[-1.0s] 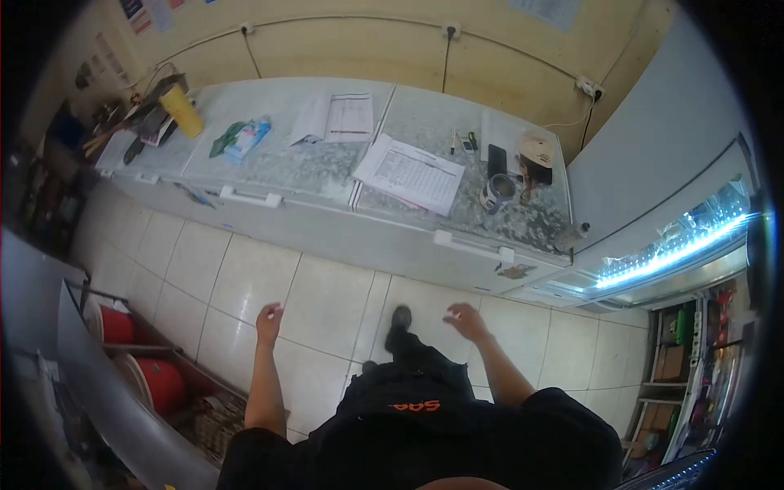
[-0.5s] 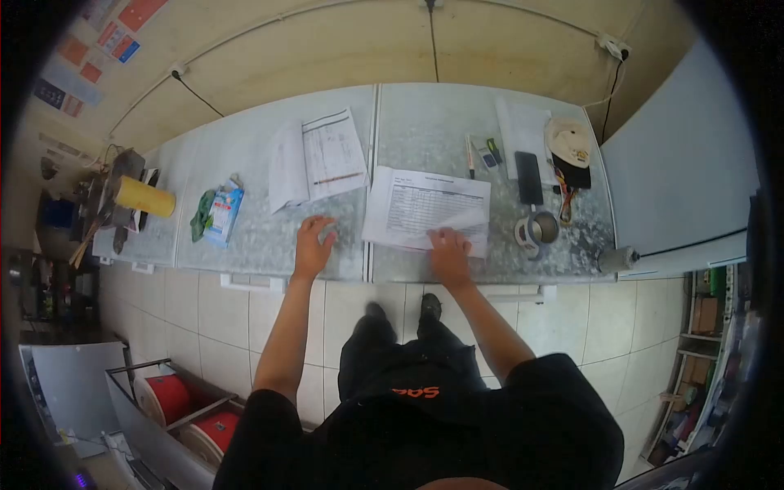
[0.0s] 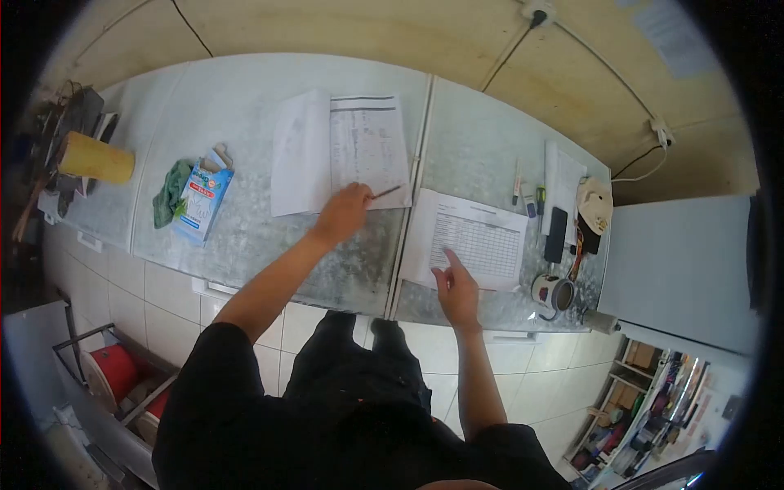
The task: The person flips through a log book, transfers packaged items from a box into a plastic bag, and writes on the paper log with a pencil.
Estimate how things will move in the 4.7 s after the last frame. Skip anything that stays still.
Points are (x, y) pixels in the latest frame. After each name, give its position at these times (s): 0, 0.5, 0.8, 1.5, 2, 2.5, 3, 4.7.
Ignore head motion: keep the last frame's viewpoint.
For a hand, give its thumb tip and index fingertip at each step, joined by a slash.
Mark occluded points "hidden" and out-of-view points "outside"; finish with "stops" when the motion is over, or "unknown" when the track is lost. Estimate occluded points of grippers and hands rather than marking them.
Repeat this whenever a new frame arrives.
brown patterned pencil: (381, 194) (414, 180) (414, 184) (419, 188) (421, 188) (422, 188) stops
left hand: (369, 204)/(369, 197) (335, 148)/(332, 134) (331, 151)/(330, 137) (323, 147)/(322, 134) (314, 140)/(315, 133) stops
right hand: (436, 271)/(445, 251) (388, 163)/(390, 161) (386, 166)/(387, 159) (391, 174)/(390, 165) (392, 176)/(391, 170) (391, 175)/(391, 173) (392, 176)/(391, 175) (394, 175)/(398, 176)

